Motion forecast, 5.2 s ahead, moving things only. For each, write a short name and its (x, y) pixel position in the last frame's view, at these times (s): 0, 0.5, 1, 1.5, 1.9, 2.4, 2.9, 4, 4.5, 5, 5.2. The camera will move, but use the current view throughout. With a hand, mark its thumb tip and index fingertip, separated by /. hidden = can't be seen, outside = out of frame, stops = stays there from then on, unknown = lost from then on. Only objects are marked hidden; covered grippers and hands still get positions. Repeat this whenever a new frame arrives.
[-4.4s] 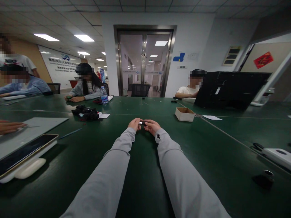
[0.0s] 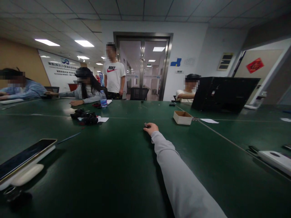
small black mount with metal ring: (147, 126) (144, 125) (141, 124) stops

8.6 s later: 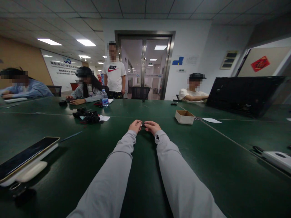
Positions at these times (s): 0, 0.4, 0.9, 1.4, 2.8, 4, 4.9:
small black mount with metal ring: (143, 124) (143, 125) (143, 125) (143, 125) (143, 126) (186, 141) (230, 160)
left hand: (141, 123)/(142, 123) (140, 122)/(143, 124) (139, 123)/(142, 123) (140, 122)/(142, 123) (141, 121)/(140, 124) (94, 148)/(93, 143) (68, 173)/(72, 169)
right hand: (144, 125)/(145, 123) (144, 125)/(145, 123) (144, 125)/(145, 123) (144, 125)/(145, 123) (144, 125)/(146, 123) (184, 139)/(184, 136) (230, 154)/(228, 151)

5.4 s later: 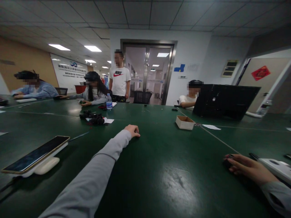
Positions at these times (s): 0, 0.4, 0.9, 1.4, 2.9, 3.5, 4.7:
small black mount with metal ring: hidden (138, 130) (144, 128) (147, 128) (145, 128) (145, 128) (147, 129)
left hand: (139, 136)/(138, 133) (144, 131)/(141, 130) (145, 126)/(144, 126) (146, 125)/(145, 126) (144, 123)/(142, 128) (142, 124)/(142, 129) (146, 126)/(144, 128)
right hand: (228, 160)/(226, 156) (229, 154)/(234, 144) (149, 129)/(151, 126) (149, 128)/(149, 126) (147, 130)/(148, 126) (146, 130)/(148, 125) (149, 127)/(150, 128)

